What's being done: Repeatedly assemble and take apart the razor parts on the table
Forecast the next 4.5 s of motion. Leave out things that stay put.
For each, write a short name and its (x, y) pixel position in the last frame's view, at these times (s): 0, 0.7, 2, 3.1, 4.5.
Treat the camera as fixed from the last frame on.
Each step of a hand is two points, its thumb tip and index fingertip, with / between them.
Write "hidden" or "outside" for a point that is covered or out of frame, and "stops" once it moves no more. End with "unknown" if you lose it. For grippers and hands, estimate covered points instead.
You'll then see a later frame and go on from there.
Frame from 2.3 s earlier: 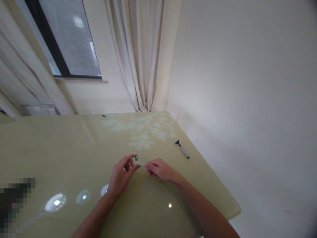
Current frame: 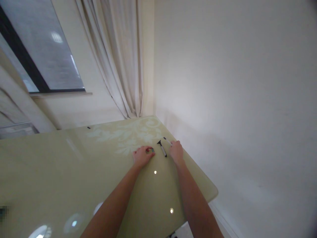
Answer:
black and silver razor handle: (163, 150) (163, 150) (161, 145) (122, 162) (116, 163)
white toothbrush: (170, 143) (171, 145) (174, 149) (174, 149) (125, 158)
razor blade cartridge: (153, 151) (153, 151) (152, 151) (105, 166) hidden
razor blade cartridge: (159, 142) (159, 142) (159, 141) (117, 153) (112, 154)
left hand: (153, 153)/(152, 148) (153, 153)/(151, 149) (153, 153)/(151, 149) (106, 168)/(107, 164) (117, 171)/(120, 165)
right hand: (173, 146)/(170, 145) (173, 144)/(172, 144) (162, 145)/(163, 144) (128, 154)/(129, 152) (127, 162)/(125, 159)

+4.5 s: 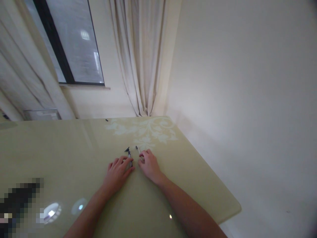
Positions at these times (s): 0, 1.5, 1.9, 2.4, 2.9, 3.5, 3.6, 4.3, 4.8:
black and silver razor handle: (130, 158) (152, 167) (149, 175) (149, 175) (149, 176) (172, 149) (176, 148) (174, 149) (161, 160)
razor blade cartridge: hidden (119, 162) (119, 162) (119, 162) (119, 162) (119, 162) (119, 162) (119, 162) (126, 158)
razor blade cartridge: (127, 149) (146, 154) (140, 170) (141, 170) (140, 170) (160, 157) (166, 153) (167, 151) (167, 149)
left hand: (131, 167)/(133, 161) (137, 169)/(135, 157) (141, 175)/(142, 165) (141, 178)/(142, 166) (139, 178)/(140, 166) (159, 162)/(159, 154) (164, 158)/(164, 151) (129, 157)/(128, 157) (127, 164)/(125, 157)
right hand: (141, 159)/(139, 156) (150, 159)/(148, 170) (146, 170)/(151, 182) (146, 171)/(152, 183) (146, 171)/(152, 183) (174, 140)/(171, 150) (178, 138)/(174, 148) (175, 140)/(171, 150) (157, 150)/(156, 160)

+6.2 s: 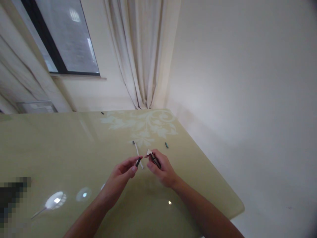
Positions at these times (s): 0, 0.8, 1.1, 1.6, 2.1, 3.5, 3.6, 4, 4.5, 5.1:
black and silver razor handle: (155, 160) (149, 167) (149, 168) (148, 169) (149, 168) (151, 161) (161, 147) (176, 141) (173, 142) hidden
white toothbrush: (138, 153) (138, 153) (138, 153) (138, 153) (138, 153) (138, 153) (138, 153) (138, 153) (136, 157) (175, 142)
razor blade cartridge: (138, 163) (137, 163) (137, 163) (137, 165) (137, 165) (142, 160) (154, 143) (171, 135) (169, 137) (170, 138)
left hand: (138, 166)/(141, 158) (138, 167)/(139, 157) (138, 168)/(139, 157) (139, 169)/(139, 159) (139, 170)/(139, 160) (139, 167)/(139, 155) (138, 167)/(140, 154) (131, 171)/(142, 168) (133, 170)/(142, 167) (170, 155)/(177, 154)
right hand: (146, 163)/(144, 160) (142, 167)/(144, 174) (142, 168)/(145, 175) (141, 170)/(141, 176) (141, 169)/(142, 177) (145, 162)/(147, 160) (156, 149)/(158, 148) (171, 139)/(172, 141) (169, 142)/(171, 143) (170, 134)/(167, 142)

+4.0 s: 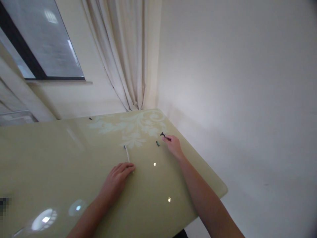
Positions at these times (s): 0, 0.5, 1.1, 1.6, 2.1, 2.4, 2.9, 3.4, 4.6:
white toothbrush: (128, 158) (127, 159) (165, 139) (170, 136) (148, 146) (144, 155) stops
razor blade cartridge: (158, 143) (158, 143) hidden hidden (135, 159) (135, 163) (136, 164) stops
left hand: (124, 173)/(135, 169) (126, 172)/(136, 168) (161, 152)/(168, 150) (156, 147)/(155, 144) (137, 164)/(133, 158) (138, 166)/(134, 158) (138, 167)/(135, 159) stops
right hand: (163, 138)/(164, 140) (161, 140)/(163, 141) (160, 132)/(157, 140) (170, 129)/(164, 134) (144, 147)/(139, 154) (135, 159)/(136, 164) (137, 162)/(134, 165) (137, 162)/(136, 166) (137, 157)/(138, 163)

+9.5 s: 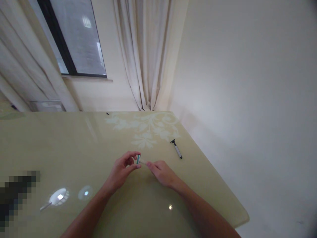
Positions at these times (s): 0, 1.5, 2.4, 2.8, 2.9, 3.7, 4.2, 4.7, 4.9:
white toothbrush: (148, 165) (151, 159) (148, 164) (150, 160) (147, 166) (146, 165) (149, 160) (151, 159) (151, 158)

